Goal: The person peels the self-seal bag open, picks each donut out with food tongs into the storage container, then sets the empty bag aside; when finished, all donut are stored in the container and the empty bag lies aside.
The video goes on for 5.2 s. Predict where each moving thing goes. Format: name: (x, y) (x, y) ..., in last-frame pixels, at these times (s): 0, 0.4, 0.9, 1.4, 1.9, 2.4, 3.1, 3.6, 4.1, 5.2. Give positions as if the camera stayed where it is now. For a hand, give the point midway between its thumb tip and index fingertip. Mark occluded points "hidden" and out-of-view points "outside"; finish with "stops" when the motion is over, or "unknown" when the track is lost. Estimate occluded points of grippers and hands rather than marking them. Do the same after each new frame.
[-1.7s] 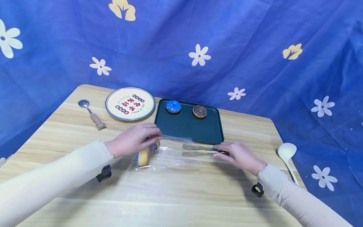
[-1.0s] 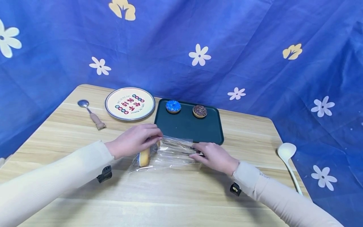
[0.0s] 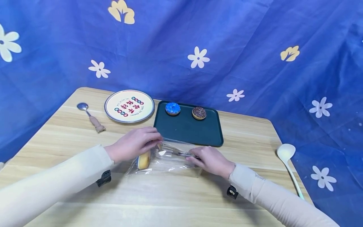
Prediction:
metal food tongs: (179, 152) (188, 154) (207, 155) (227, 141) (212, 134) (195, 137) (197, 138) (201, 140) (215, 137) (209, 154)
chocolate sprinkle donut: (156, 147) (162, 148) (181, 151) (201, 131) (188, 121) (172, 124) (173, 124) stops
blue frosted donut: (143, 160) (145, 160) (147, 153) stops
right hand: (180, 161) (189, 161) (208, 159) (226, 149) (207, 141) (188, 142) (189, 144) (193, 145) (207, 142) (204, 155)

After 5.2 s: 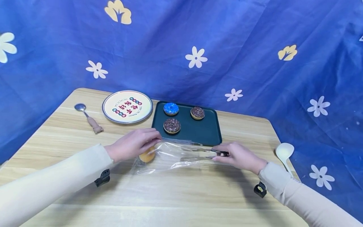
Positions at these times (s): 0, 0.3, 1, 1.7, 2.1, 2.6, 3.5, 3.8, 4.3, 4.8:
metal food tongs: (207, 154) (193, 155) (177, 156) (172, 157) (174, 157) (179, 155) (177, 154) (184, 154) (208, 153) (226, 142)
clear self-seal bag: (166, 157) (167, 157) (165, 157) (161, 157) (161, 160) (163, 159) (162, 159) (159, 156) (155, 153) (154, 155)
blue frosted donut: (147, 154) (147, 154) (147, 154) (147, 154) (147, 154) (150, 153) (152, 152) (157, 152) (180, 148) (200, 126)
left hand: (150, 143) (152, 143) (152, 143) (150, 142) (149, 143) (150, 143) (149, 144) (147, 143) (141, 140) (142, 142)
right hand: (202, 155) (190, 157) (177, 160) (173, 159) (177, 160) (183, 161) (179, 160) (184, 158) (207, 159) (218, 147)

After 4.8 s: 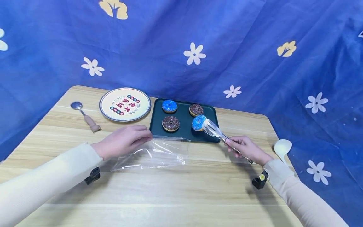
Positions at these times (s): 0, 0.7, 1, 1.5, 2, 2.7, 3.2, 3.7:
metal food tongs: (225, 139) (222, 142) (226, 142) (229, 140) (242, 129) (241, 130) (241, 129) hidden
clear self-seal bag: (153, 154) (153, 155) (153, 156) (152, 160) (151, 162) stops
left hand: (141, 141) (141, 145) (142, 147) (147, 152) (150, 159) (150, 162) unknown
right hand: (217, 145) (212, 146) (215, 146) (220, 144) (233, 135) stops

